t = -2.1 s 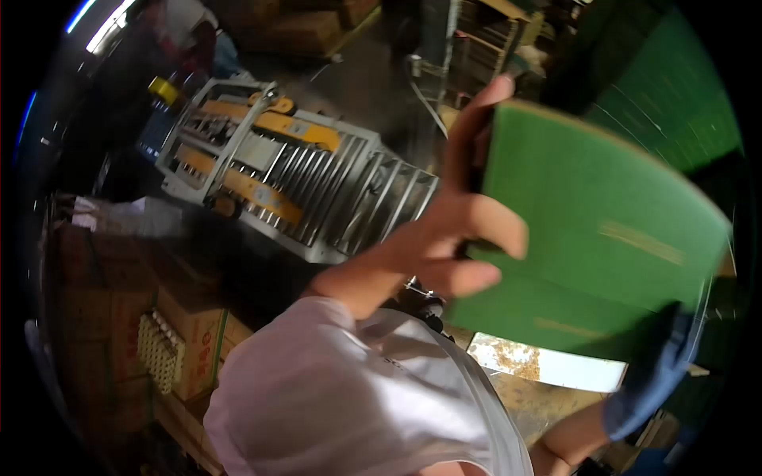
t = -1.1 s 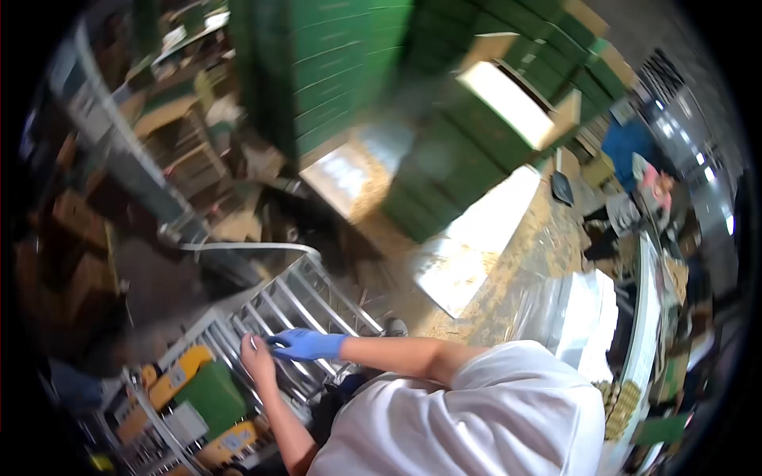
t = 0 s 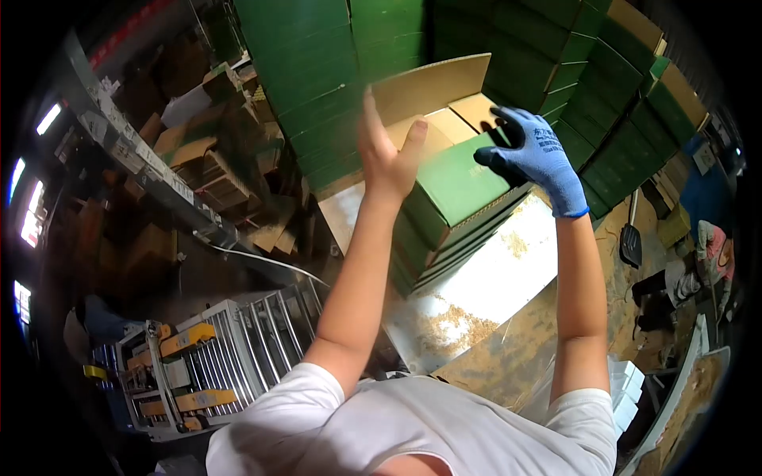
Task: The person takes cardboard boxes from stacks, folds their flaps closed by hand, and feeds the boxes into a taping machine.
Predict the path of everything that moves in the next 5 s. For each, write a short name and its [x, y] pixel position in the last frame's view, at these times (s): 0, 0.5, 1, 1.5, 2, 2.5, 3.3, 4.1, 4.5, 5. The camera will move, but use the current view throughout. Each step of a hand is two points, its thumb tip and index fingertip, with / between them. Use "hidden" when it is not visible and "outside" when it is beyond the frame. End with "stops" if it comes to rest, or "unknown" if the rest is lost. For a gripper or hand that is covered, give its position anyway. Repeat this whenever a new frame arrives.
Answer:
green cardboard box: [450, 161] [437, 176] [170, 338] [199, 353] [189, 351] [181, 361] hidden hidden hidden hidden
green cardboard box: [441, 244] [441, 244] [441, 244] [441, 244] [441, 244] [441, 244] [449, 174] [454, 181] [454, 189] [450, 196]
left hand: [421, 124]/[384, 96] [431, 189]/[423, 170] [191, 361]/[190, 337] [213, 363]/[211, 357] [212, 353]/[205, 344] [276, 306]/[268, 288] [472, 196]/[473, 174] [441, 182]/[426, 183] [420, 206]/[392, 184] [351, 272]/[300, 234]
right hand: [485, 152]/[503, 110] [494, 100]/[518, 121] [326, 263]/[333, 234] [234, 342]/[250, 335] [230, 342]/[245, 336] [329, 344]/[329, 332] [495, 188]/[499, 152] [475, 157]/[473, 143] [473, 149]/[487, 142] [502, 171]/[508, 158]

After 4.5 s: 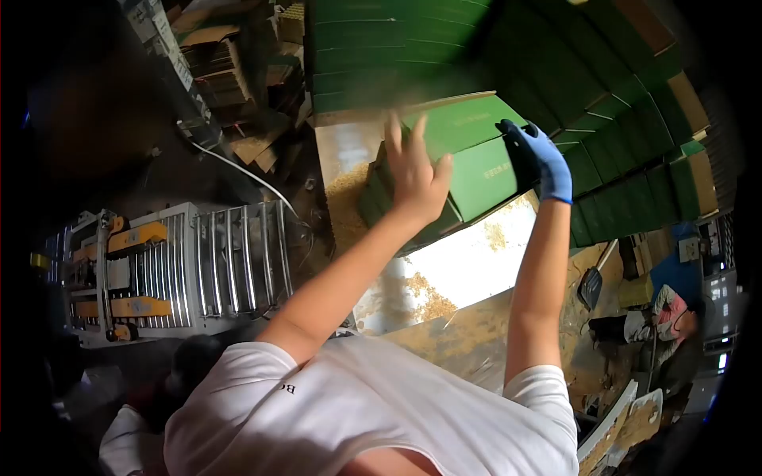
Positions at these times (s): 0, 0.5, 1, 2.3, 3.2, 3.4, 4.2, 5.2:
green cardboard box: [470, 157] [470, 157] [246, 261] [165, 264] [147, 269] [138, 270] hidden hidden
green cardboard box: [408, 200] [408, 200] [408, 200] [408, 200] [408, 200] [408, 200] [151, 263] [103, 268]
left hand: [445, 154]/[424, 121] [366, 189]/[319, 127] [200, 262]/[198, 246] [198, 267]/[181, 244] [166, 267]/[163, 251] [168, 276]/[169, 260] [180, 284]/[169, 261] [219, 251]/[225, 243]
right hand: [507, 126]/[519, 127] [547, 152]/[551, 144] [267, 247]/[283, 247] [234, 301]/[223, 276] [240, 282]/[225, 268] [233, 239]/[223, 222] [187, 284]/[183, 273] [276, 345]/[283, 336]

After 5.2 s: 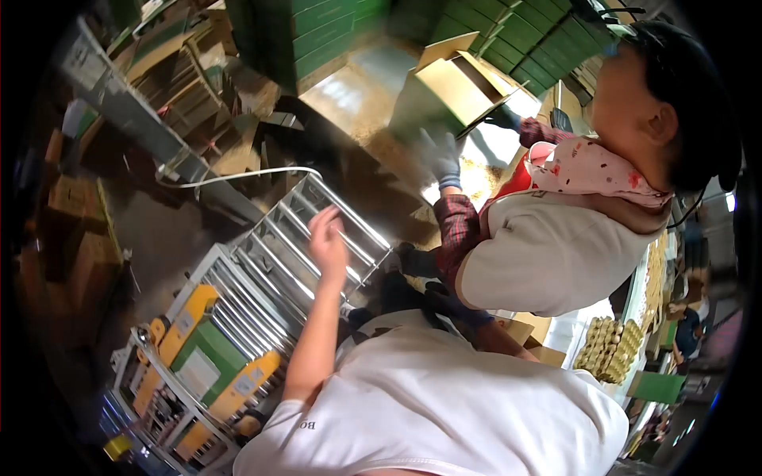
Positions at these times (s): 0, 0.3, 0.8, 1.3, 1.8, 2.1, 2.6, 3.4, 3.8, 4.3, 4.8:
green cardboard box: [458, 90] [458, 90] [446, 88] [460, 77] [410, 135] [319, 257] [298, 267] [214, 337] [215, 344] [215, 344] hidden
left hand: [336, 222]/[335, 210] [425, 102]/[378, 86] [409, 81]/[389, 69] [412, 63]/[399, 51] [313, 147]/[305, 139] [278, 263]/[272, 261] [302, 275]/[273, 263] [238, 342]/[220, 334] [297, 266]/[270, 256] [400, 98]/[384, 91] [385, 104]/[370, 100]
right hand: [419, 284]/[414, 274] [442, 275]/[432, 261] [480, 113]/[511, 94] [497, 95]/[491, 78] [455, 144]/[450, 134] [369, 258]/[355, 244] [344, 263]/[346, 232] [252, 336]/[238, 313] [369, 236]/[364, 214] [462, 127]/[464, 106] [458, 131]/[463, 115]

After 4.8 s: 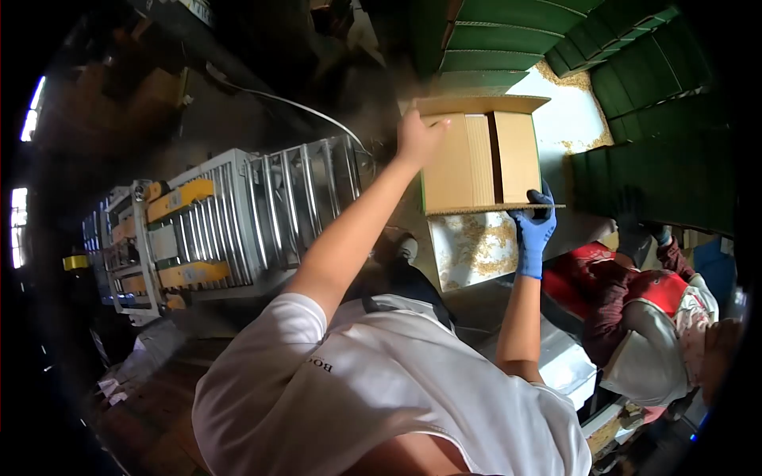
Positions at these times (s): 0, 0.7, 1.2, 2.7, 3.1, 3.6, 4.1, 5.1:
green cardboard box: [480, 159] [290, 233] [257, 236] [187, 232] [178, 242] [169, 248] hidden hidden
green cardboard box: hidden [466, 169] [466, 169] [466, 169] [466, 169] [461, 166] [378, 170] [258, 220]
left hand: [445, 121]/[431, 106] [266, 198]/[253, 188] [251, 218]/[241, 213] [214, 230]/[196, 219] [241, 228]/[230, 214] [435, 178]/[410, 153] [348, 188]/[331, 168] [273, 243]/[259, 223]
right hand: [508, 208]/[530, 194] [358, 270]/[370, 252] [304, 264]/[317, 242] [226, 238]/[239, 211] [254, 255]/[259, 230] [499, 219]/[540, 199] [427, 222]/[447, 188] [293, 239]/[291, 215]

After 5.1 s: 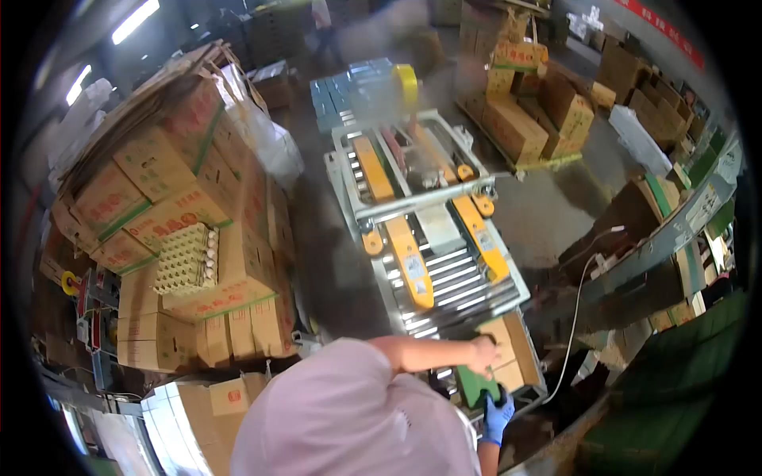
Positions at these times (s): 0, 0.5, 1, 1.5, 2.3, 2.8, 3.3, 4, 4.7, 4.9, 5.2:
green cardboard box: [498, 361] [486, 360] [480, 318] [483, 274] hidden hidden hidden hidden hidden hidden hidden
left hand: [483, 380]/[493, 359] [485, 373]/[508, 354] [476, 333]/[490, 316] [456, 309]/[462, 300] unknown
right hand: [486, 395]/[505, 387] [493, 373]/[520, 365] [466, 341]/[498, 333] [474, 311]/[489, 299] unknown

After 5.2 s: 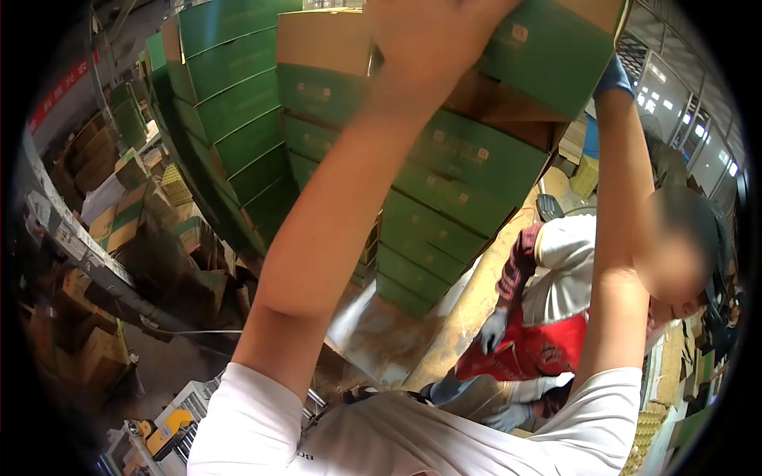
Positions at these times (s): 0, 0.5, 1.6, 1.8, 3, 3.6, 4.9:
green cardboard box: [524, 42] outside [238, 387] [249, 405] [231, 416] [185, 450] hidden
green cardboard box: [476, 155] [476, 155] [476, 155] [476, 155] [476, 155] [476, 155] [454, 82]
right hand: outside outside [276, 374]/[278, 353] [296, 393]/[285, 379] [240, 400]/[245, 380] [226, 416]/[229, 407] [573, 35]/[554, 36]

